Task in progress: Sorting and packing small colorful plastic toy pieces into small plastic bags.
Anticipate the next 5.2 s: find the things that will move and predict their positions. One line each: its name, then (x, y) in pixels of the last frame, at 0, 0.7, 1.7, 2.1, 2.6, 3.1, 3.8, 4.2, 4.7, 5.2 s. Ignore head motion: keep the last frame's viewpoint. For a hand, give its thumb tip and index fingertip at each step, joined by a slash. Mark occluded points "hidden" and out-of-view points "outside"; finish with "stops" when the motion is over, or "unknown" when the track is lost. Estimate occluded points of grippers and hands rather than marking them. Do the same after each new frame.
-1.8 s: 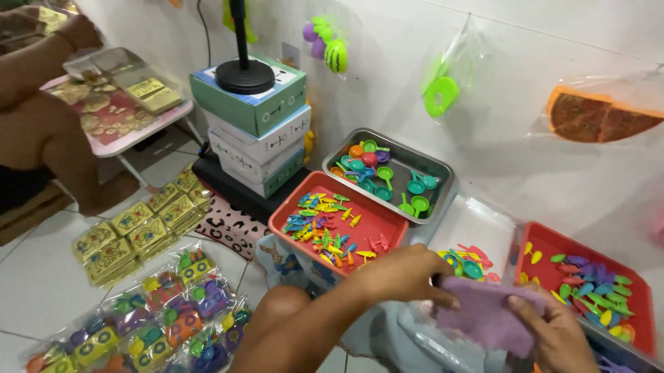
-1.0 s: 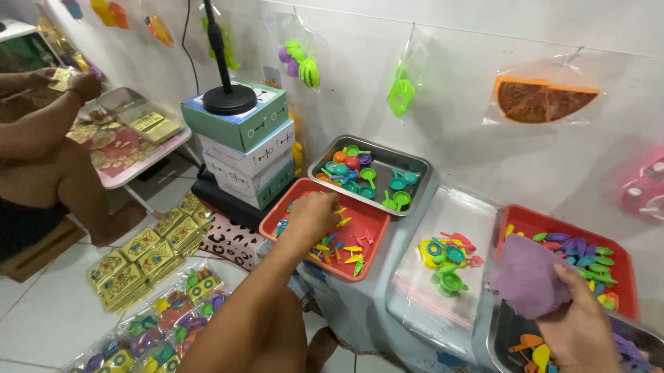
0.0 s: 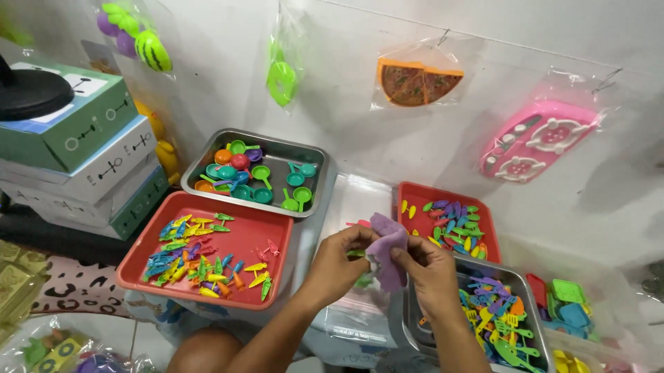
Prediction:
purple cloth: (387, 252) (414, 238) (405, 239) (462, 242) (416, 265) (423, 230) (392, 188) stops
small yellow toy vegetable pair: (384, 241) (389, 245) (378, 244) (364, 246) (349, 247) (335, 249) (321, 251) (321, 251) (321, 251) (330, 242)
yellow toy stove: (344, 246) (344, 246) (344, 246) (344, 246) (344, 246) (343, 244) (340, 243) (336, 227) (337, 218) (349, 211)
teal toy pan: (361, 243) (361, 243) (361, 243) (361, 243) (361, 243) (361, 243) (360, 240) (344, 221) (348, 211) (355, 208)
green toy pan pair: (364, 280) (364, 280) (364, 280) (364, 280) (364, 280) (364, 280) (354, 267) (346, 242) (347, 231) (348, 234)
left hand: (371, 263)/(382, 245) (391, 253)/(396, 245) (378, 237)/(374, 225) (350, 241)/(349, 222) (401, 257)/(405, 248) (350, 247)/(348, 239) (322, 297)/(332, 297) (332, 301)/(331, 295) (336, 306)/(331, 295) (325, 258)/(330, 254)
right hand: (391, 252)/(391, 239) (418, 244)/(408, 242) (415, 240)/(405, 239) (523, 236)/(478, 226) (429, 254)/(427, 245) (432, 221)/(434, 214) (362, 288)/(345, 257) (347, 258)/(342, 235) (338, 252)/(337, 243) (354, 288)/(353, 282)

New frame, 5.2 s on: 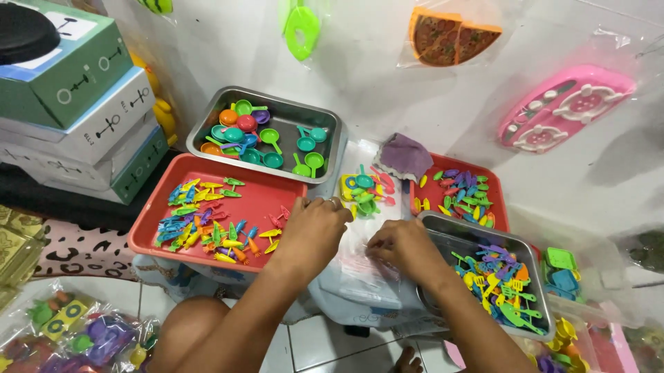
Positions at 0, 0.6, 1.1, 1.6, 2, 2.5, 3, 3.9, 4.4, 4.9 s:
small yellow toy vegetable pair: (353, 211) hidden hidden hidden hidden (371, 202) (371, 202) hidden hidden hidden
clear plastic bag: (365, 259) (370, 247) (387, 231) (368, 262) (388, 241) (415, 222) (405, 219) (399, 212) (387, 226) (364, 216)
left hand: (342, 227)/(347, 223) (363, 227)/(362, 225) (376, 214)/(380, 210) (373, 220)/(376, 227) (393, 207)/(407, 194) (411, 231)/(410, 224) (423, 251)/(404, 188) (397, 206)/(401, 201) (398, 217)/(396, 215) (332, 176)/(337, 175)
right hand: (370, 256)/(368, 251) (375, 215)/(370, 198) (362, 207)/(365, 202) (398, 226)/(344, 227) (413, 223)/(427, 222) (437, 220)/(456, 184) (434, 248)/(406, 194) (398, 241)/(385, 237) (410, 229)/(403, 215) (422, 217)/(415, 206)

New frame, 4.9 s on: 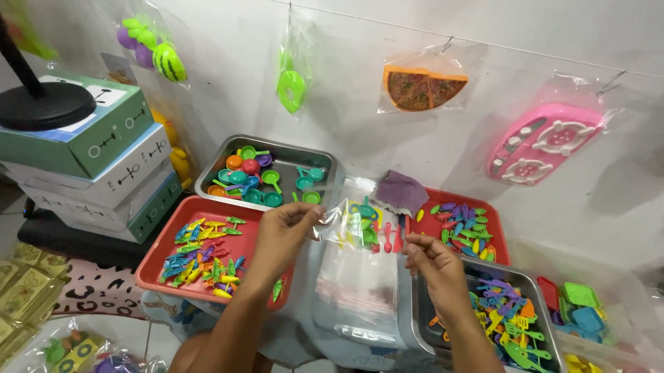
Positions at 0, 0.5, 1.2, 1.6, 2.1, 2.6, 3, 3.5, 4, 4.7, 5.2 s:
yellow toy stove: (363, 214) (352, 212) (347, 192) (409, 206) (462, 218) (484, 236) (445, 238) (430, 240) (417, 247) (417, 251) (415, 253)
clear plastic bag: (355, 249) (335, 257) (329, 259) (346, 273) (374, 273) (383, 271) (381, 281) (383, 286) (379, 286) (381, 281) (386, 281)
left hand: (321, 211)/(327, 210) (302, 206)/(308, 204) (317, 210)/(322, 208) (341, 217)/(346, 218) (380, 239)/(386, 238) (392, 251)/(392, 245) (400, 260)/(403, 252) (402, 269)/(406, 259) (400, 266)/(404, 258) (398, 259)/(399, 263) (401, 264)/(406, 260)
right hand: (412, 249)/(406, 238) (362, 225)/(367, 202) (351, 196)/(358, 174) (432, 192)/(425, 201) (465, 237)/(472, 224) (502, 232)/(484, 223) (455, 245)/(462, 226) (438, 245)/(444, 224) (423, 249)/(427, 226) (423, 249)/(429, 235) (422, 251)/(423, 233)

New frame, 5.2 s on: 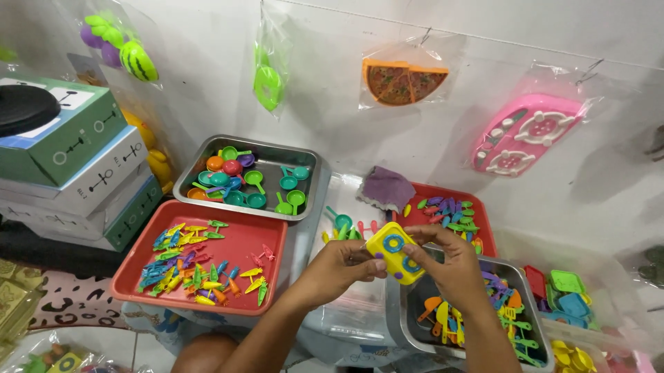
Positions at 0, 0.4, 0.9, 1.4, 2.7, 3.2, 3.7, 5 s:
yellow toy stove: (397, 253) (395, 253) (387, 257) (377, 259) (377, 265) (375, 267) (381, 265) (348, 274)
clear plastic bag: (370, 282) (371, 278) (376, 267) (370, 272) (374, 267) (373, 268) (377, 262) (351, 260)
left hand: (385, 265)/(390, 259) (384, 257)/(393, 254) (379, 246)/(388, 235) (370, 236)/(379, 239) (375, 247)/(378, 240) (374, 244)/(373, 230) (372, 244)/(375, 246) (347, 230)/(352, 221)
right hand: (406, 250)/(407, 231) (391, 266)/(395, 234) (391, 256)/(418, 213) (402, 254)/(403, 238) (396, 256)/(396, 257) (396, 255)/(394, 256) (400, 253)/(403, 251) (361, 294)/(358, 254)

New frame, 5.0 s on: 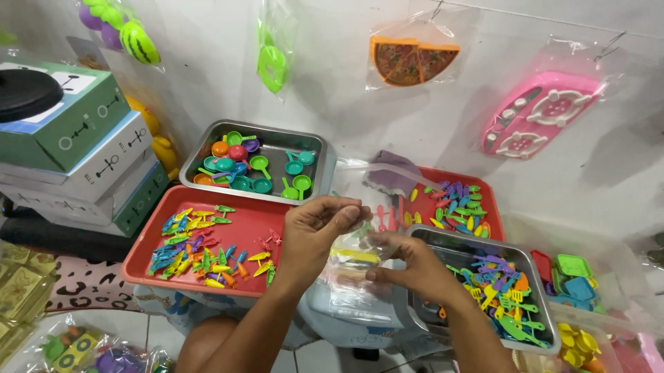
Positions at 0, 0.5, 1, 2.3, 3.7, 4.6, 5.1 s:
yellow toy stove: (355, 257) (348, 311) (329, 302) (339, 304) (364, 312) (359, 316) (358, 315)
clear plastic bag: (358, 243) (345, 253) (329, 251) (341, 256) (386, 273) (388, 281) (391, 275)
pink toy utensil set: (385, 219) (385, 219) (367, 224) (348, 246) (472, 214) (452, 233) (426, 245)
left hand: (354, 213)/(359, 203) (336, 211)/(343, 218) (322, 204)/(327, 202) (345, 206)/(359, 212) (410, 258)/(414, 248) (411, 270)/(419, 253) (412, 266)/(417, 265)
right hand: (368, 276)/(365, 238) (357, 300)/(347, 286) (387, 225)/(379, 211) (396, 246)/(398, 236) (487, 219)/(485, 210) (463, 237)/(459, 233) (431, 249)/(427, 248)

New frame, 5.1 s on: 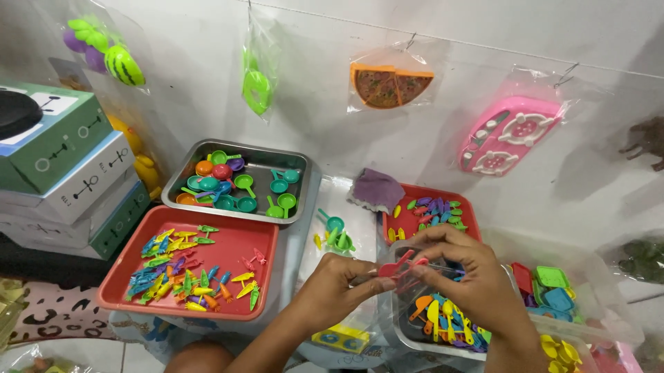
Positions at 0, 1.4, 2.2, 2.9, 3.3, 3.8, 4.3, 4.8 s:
yellow toy stove: (341, 338) (347, 326) (358, 297) (376, 282) (361, 294) (367, 278) (367, 285) (363, 278)
clear plastic bag: (373, 295) (371, 279) (377, 253) (378, 248) (377, 252) (377, 248) (381, 233) (380, 231)
pink toy utensil set: (403, 267) (382, 247) (389, 238) (389, 241) (384, 248) (386, 251) (377, 259) (373, 253)
left hand: (394, 285)/(399, 284) (382, 268)/(388, 240) (380, 273)/(381, 254) (377, 277)/(378, 247) (372, 273)/(379, 260) (366, 301)/(373, 257) (367, 283)/(371, 257) (371, 289)/(371, 266)
right hand: (412, 268)/(408, 267) (405, 242)/(406, 237) (394, 243)/(394, 235) (396, 238)/(393, 236) (401, 229)/(393, 221) (397, 231)/(394, 225) (390, 240)/(386, 233) (395, 233)/(389, 221)

